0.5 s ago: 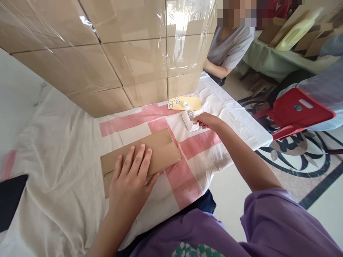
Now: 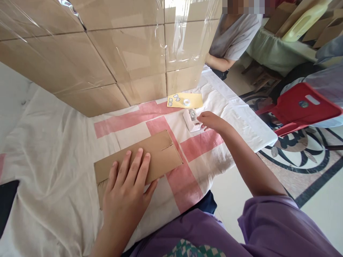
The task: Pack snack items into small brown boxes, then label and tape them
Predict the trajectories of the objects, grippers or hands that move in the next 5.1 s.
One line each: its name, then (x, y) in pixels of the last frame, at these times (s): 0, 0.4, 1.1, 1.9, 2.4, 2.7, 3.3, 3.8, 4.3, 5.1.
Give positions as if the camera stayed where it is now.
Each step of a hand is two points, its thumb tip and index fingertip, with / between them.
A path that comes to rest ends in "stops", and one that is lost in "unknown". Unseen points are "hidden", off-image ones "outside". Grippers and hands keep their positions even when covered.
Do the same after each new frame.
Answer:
small brown cardboard box: (139, 163) (138, 161) (138, 161) (138, 161) (138, 162) (135, 163) (133, 159) (132, 160) (126, 166) (126, 171)
piece of clear tape: hidden hidden hidden hidden (195, 134) (167, 152) (157, 152) (156, 153) (150, 156) (141, 161)
right hand: (195, 120)/(200, 120) (195, 121)/(199, 121) (199, 125)/(198, 127) (197, 129)/(199, 131) (198, 136)/(198, 141) (168, 153)/(170, 163) (155, 152)/(156, 162) (154, 151)/(154, 161) (140, 159)/(139, 170) (138, 160)/(139, 170)

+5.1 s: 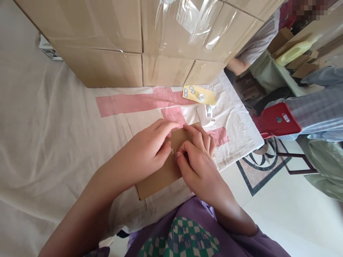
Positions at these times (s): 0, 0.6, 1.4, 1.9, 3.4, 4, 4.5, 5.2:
small brown cardboard box: (167, 161) (167, 161) (167, 161) (168, 160) (177, 161) (180, 156) (183, 156) (179, 157)
small white label sticker: (193, 91) (193, 91) (193, 91) (193, 91) (193, 91) hidden hidden (204, 134)
piece of clear tape: (174, 152) hidden hidden (176, 158) (187, 158) stops
left hand: (167, 140)/(180, 131) (165, 141)/(181, 132) (165, 140)/(179, 133) (167, 141)/(180, 132) (184, 152)/(183, 144) (184, 148)/(186, 138) (185, 147)/(187, 138) (163, 165)/(173, 139)
right hand: (179, 151)/(181, 162) (176, 150)/(179, 158) (175, 150)/(183, 160) (182, 165)/(173, 147) (223, 115)/(216, 108) (193, 92)/(193, 93) (195, 88)/(195, 90) (206, 134)/(208, 134)

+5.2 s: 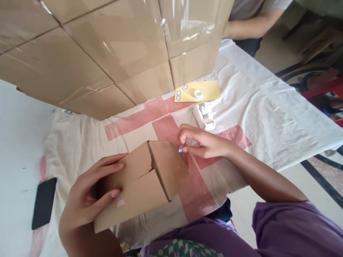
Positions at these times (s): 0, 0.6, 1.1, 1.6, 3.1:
small brown cardboard box: (140, 184) (151, 178) (154, 175) (154, 174) (155, 176)
small white label sticker: (181, 150) (184, 157) (184, 156) (182, 157) (182, 160)
left hand: (121, 193)/(124, 167) (123, 182)/(131, 154) (125, 182)/(136, 152) (123, 183)/(133, 154) (133, 177)/(140, 152)
right hand: (183, 149)/(186, 148) (183, 156)/(188, 155) (183, 156)/(188, 154) (183, 157)/(189, 160) (187, 161)/(187, 169)

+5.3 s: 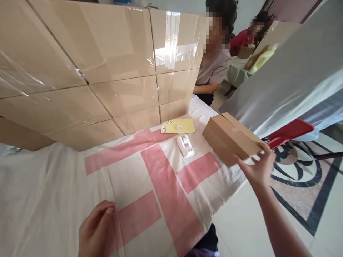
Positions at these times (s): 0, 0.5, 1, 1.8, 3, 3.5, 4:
small brown cardboard box: (232, 138) (201, 101) (202, 102) (202, 102) hidden hidden hidden
small brown cardboard box: (23, 135) (23, 135) (23, 135) (3, 123) outside (35, 233) (154, 195)
white and black snack packet: hidden (8, 150) (8, 150) hidden hidden hidden (129, 174)
left hand: (110, 208)/(112, 208) (132, 203)/(134, 203) (116, 213)/(125, 207) (16, 140)/(14, 141) outside unknown
right hand: (234, 157)/(260, 142) (194, 109)/(207, 99) (178, 115)/(182, 101) (10, 132)/(28, 111) outside outside outside

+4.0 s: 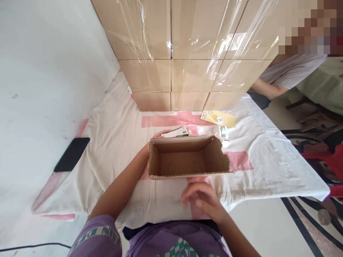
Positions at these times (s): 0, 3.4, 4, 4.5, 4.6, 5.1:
white and black snack packet: (176, 133) (188, 152) stops
left hand: (169, 134)/(171, 132) (156, 196)/(150, 155) (159, 183)/(160, 158) (156, 160)/(147, 142) (157, 156)/(146, 139) (157, 156)/(147, 139)
right hand: (198, 207)/(187, 203) (217, 173)/(208, 154) (217, 175)/(205, 160) (217, 168)/(205, 156) (217, 164)/(215, 147) (219, 146)/(215, 137)

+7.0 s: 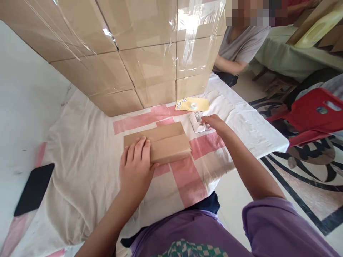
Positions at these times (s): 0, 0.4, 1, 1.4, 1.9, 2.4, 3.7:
small brown cardboard box: (158, 145) (149, 133) (142, 129) stops
left hand: (153, 158)/(151, 141) (172, 145)/(165, 124) (202, 133)/(195, 110) stops
right hand: (201, 119)/(202, 123) (199, 123)/(203, 123) (201, 123)/(202, 124) (203, 124)/(204, 126) (206, 129)/(205, 132) (206, 127)/(204, 131) (208, 131)/(207, 134)

